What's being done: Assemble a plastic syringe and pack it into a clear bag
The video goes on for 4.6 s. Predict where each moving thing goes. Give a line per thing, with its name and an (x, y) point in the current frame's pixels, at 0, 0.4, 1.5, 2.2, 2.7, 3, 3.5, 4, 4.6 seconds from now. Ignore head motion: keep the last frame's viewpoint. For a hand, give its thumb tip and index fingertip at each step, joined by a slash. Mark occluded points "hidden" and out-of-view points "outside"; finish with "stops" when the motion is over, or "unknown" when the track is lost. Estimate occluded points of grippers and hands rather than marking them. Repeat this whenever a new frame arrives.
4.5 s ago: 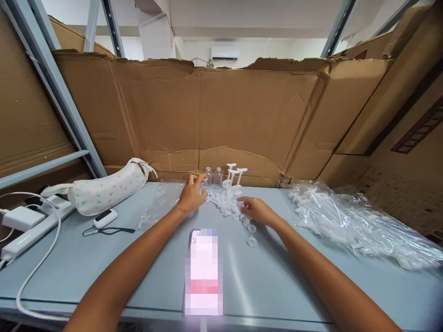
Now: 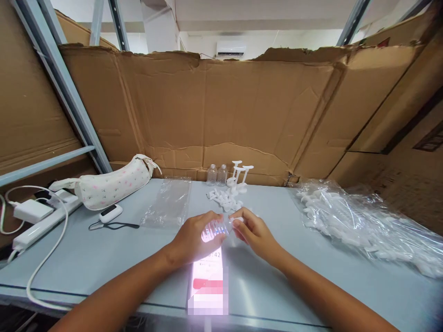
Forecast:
clear ribbed syringe barrel: (215, 230) (218, 249) (225, 252) (209, 220) (210, 216) (210, 210) (203, 203) (207, 200) (209, 202)
white syringe nozzle cap: (237, 221) (238, 224) (242, 231) (209, 194) (201, 195) (197, 194) (183, 196) stops
white syringe plunger with collar: (237, 176) (237, 176) (237, 176) (237, 176) (237, 176) (237, 176) (243, 174) (252, 200) (256, 209)
left hand: (227, 236)/(223, 225) (230, 235)/(229, 242) (235, 236)/(231, 239) (215, 207)/(214, 201) (216, 209)/(211, 199) (214, 206)/(207, 198) (204, 199)/(194, 195) (204, 199)/(201, 195) (205, 201)/(200, 193)
right hand: (233, 219)/(233, 225) (245, 240)/(240, 246) (244, 224)/(247, 240) (257, 221)/(267, 224) (238, 224)/(238, 222) (245, 199)/(239, 193) (238, 183)/(235, 186) (240, 199)/(240, 198) (241, 208)/(238, 201)

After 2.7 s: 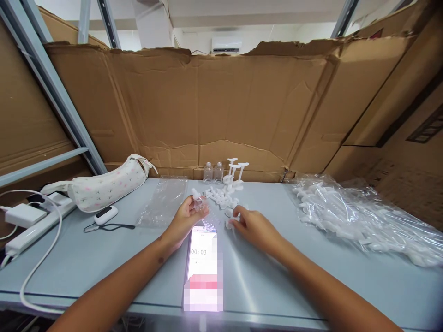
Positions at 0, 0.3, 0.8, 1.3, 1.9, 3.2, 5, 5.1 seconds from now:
clear ribbed syringe barrel: (204, 215) (204, 208) (197, 201) (201, 198) (203, 201) (187, 190) (241, 183) (243, 189)
white syringe nozzle cap: (195, 194) (191, 193) (177, 195) (176, 200) (176, 198) (160, 194) (211, 176) (204, 183)
white syringe plunger with collar: (233, 173) (233, 173) (238, 172) (243, 197) (247, 206) (226, 188) (274, 193) (285, 200)
clear plastic bag: (163, 202) (163, 202) (163, 202) (163, 202) (163, 202) (163, 202) hidden (89, 253)
thin stack of clear plastic bags: (163, 203) (163, 203) (163, 203) (163, 203) (163, 203) (163, 203) hidden (62, 246)
left hand: (209, 208)/(205, 197) (207, 205)/(201, 197) (198, 198)/(188, 194) (197, 198)/(194, 194) (198, 200)/(194, 192) (187, 193)/(179, 185) unknown
right hand: (233, 221)/(233, 220) (240, 196)/(234, 190) (233, 181)/(230, 183) (233, 196)/(234, 195) (234, 206)/(232, 198) (241, 208)/(238, 186) (292, 188)/(274, 189) (301, 195)/(281, 195)

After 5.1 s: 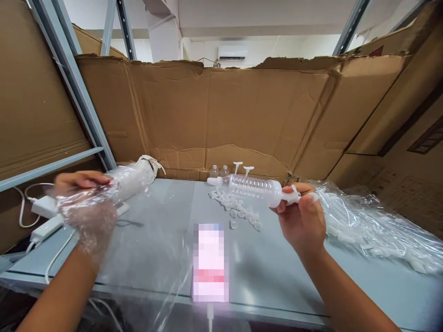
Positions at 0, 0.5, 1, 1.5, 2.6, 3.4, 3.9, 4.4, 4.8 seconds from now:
clear ribbed syringe barrel: (251, 188) (225, 190) (227, 192) (228, 192) (221, 207) (202, 246) (204, 276) (232, 271) (275, 245)
white syringe nozzle cap: (215, 182) (199, 187) (206, 188) (208, 191) (191, 219) (189, 271) hidden hidden hidden
white syringe plunger with collar: (290, 196) (258, 193) (257, 193) (257, 193) (248, 193) (217, 226) (216, 237) (239, 226) (263, 204)
clear plastic bag: (121, 235) (180, 228) (176, 203) hidden (172, 251) (196, 258) (213, 259) (233, 246) (261, 218)
thin stack of clear plastic bags: (114, 221) (180, 219) (182, 198) (175, 198) stops
left hand: (130, 182)/(137, 179) (169, 175)/(162, 176) (161, 218)/(165, 222) (140, 206)/(147, 207) (204, 204)/(195, 204) (216, 198)/(208, 205) (224, 175)/(221, 194) (232, 154)/(237, 167) (205, 162)/(211, 157)
right hand: (304, 194)/(286, 195) (270, 194)/(258, 195) (267, 193)/(259, 196) (270, 192)/(259, 194) (263, 178)/(247, 192) (221, 227)/(226, 219) (300, 248)/(251, 221) (270, 269)/(215, 217) (285, 215)/(255, 212)

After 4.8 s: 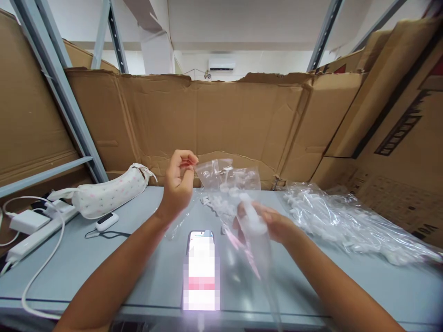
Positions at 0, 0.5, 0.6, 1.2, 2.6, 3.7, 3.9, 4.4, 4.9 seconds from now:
clear ribbed syringe barrel: (259, 247) (276, 227) (275, 227) (264, 238) (260, 251) (260, 251) (259, 252) (257, 243) (259, 223)
white syringe plunger with collar: (247, 207) (265, 198) (264, 199) (243, 216) (235, 234) (234, 234) (234, 236) (236, 227) (244, 199)
clear plastic bag: (246, 221) (265, 209) (264, 210) (252, 228) (247, 250) (247, 252) (245, 250) (240, 235) (242, 212)
handful of small white plastic tips: hidden (214, 204) (214, 204) (208, 207) (198, 206) (204, 215) (209, 224) (216, 226) (251, 247)
left hand: (192, 169)/(197, 165) (217, 212)/(218, 200) (217, 211)/(216, 202) (208, 213)/(210, 214) (209, 211)/(207, 212) (195, 219)/(210, 207) (199, 214)/(210, 204) (197, 198)/(196, 192) (211, 204)/(218, 205)
right hand: (266, 217)/(241, 216) (277, 200)/(254, 194) (274, 199)/(254, 195) (252, 208)/(243, 205) (242, 232)/(230, 220) (242, 233)/(230, 221) (241, 236)/(229, 222) (244, 227)/(234, 213) (255, 208)/(247, 192)

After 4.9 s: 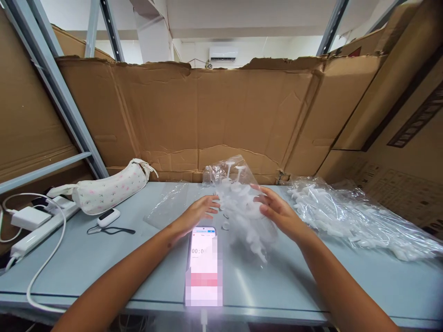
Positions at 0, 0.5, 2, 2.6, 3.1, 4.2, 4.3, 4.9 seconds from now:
clear ribbed syringe barrel: (263, 219) (267, 220) (263, 245) (264, 241) (264, 233) (245, 242) (247, 243) (252, 290)
white syringe plunger with collar: (247, 195) (254, 192) (240, 227) (241, 223) (243, 215) (245, 207) (246, 207) (250, 249)
clear plastic bag: (245, 207) (252, 203) (248, 238) (249, 234) (248, 226) (237, 220) (236, 222) (243, 269)
handful of small white plastic tips: (255, 243) (259, 239) (273, 272) (273, 267) (268, 260) (229, 253) (230, 255) (233, 319)
handful of small white plastic caps: hidden (228, 212) (207, 200) (226, 217) (247, 234) (228, 235) (230, 237) (232, 286)
left hand: (213, 200)/(220, 200) (225, 215)/(234, 215) (208, 199)/(214, 199) (210, 198)/(211, 197) (206, 190)/(206, 193) (240, 213)/(234, 207) (237, 211)/(234, 210) (230, 215)/(228, 208)
right hand: (259, 204)/(251, 187) (265, 196)/(257, 184) (247, 224)/(236, 212) (249, 218)/(240, 205) (251, 210)/(244, 199) (246, 222)/(241, 194) (248, 222)/(241, 195) (250, 204)/(243, 202)

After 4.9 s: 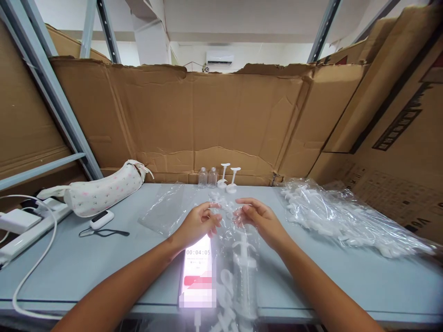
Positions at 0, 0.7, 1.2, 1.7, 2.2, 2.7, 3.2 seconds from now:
clear ribbed syringe barrel: (245, 290) (240, 283) (240, 276) (242, 293) (243, 267) (339, 208) (345, 214)
white syringe plunger with collar: (244, 249) (237, 243) (236, 239) (231, 253) (229, 236) (323, 182) (331, 195)
clear plastic bag: (236, 269) (232, 268) (232, 268) (233, 277) (232, 256) (318, 195) (325, 209)
handful of small white plastic tips: (226, 319) (222, 319) (224, 317) (225, 317) (239, 298) (318, 224) hidden
handful of small white plastic caps: (226, 286) (222, 282) (223, 276) (222, 294) (230, 271) hidden hidden
left hand: (224, 216)/(222, 209) (208, 208)/(214, 211) (207, 211)/(218, 212) (223, 220)/(217, 229) (211, 201)/(208, 209) (179, 202)/(178, 191) (165, 209)/(165, 198)
right hand: (244, 205)/(236, 203) (251, 207)/(243, 209) (244, 207)/(239, 205) (236, 216)/(228, 214) (232, 254)/(225, 216) (322, 198)/(332, 184) (345, 193)/(348, 189)

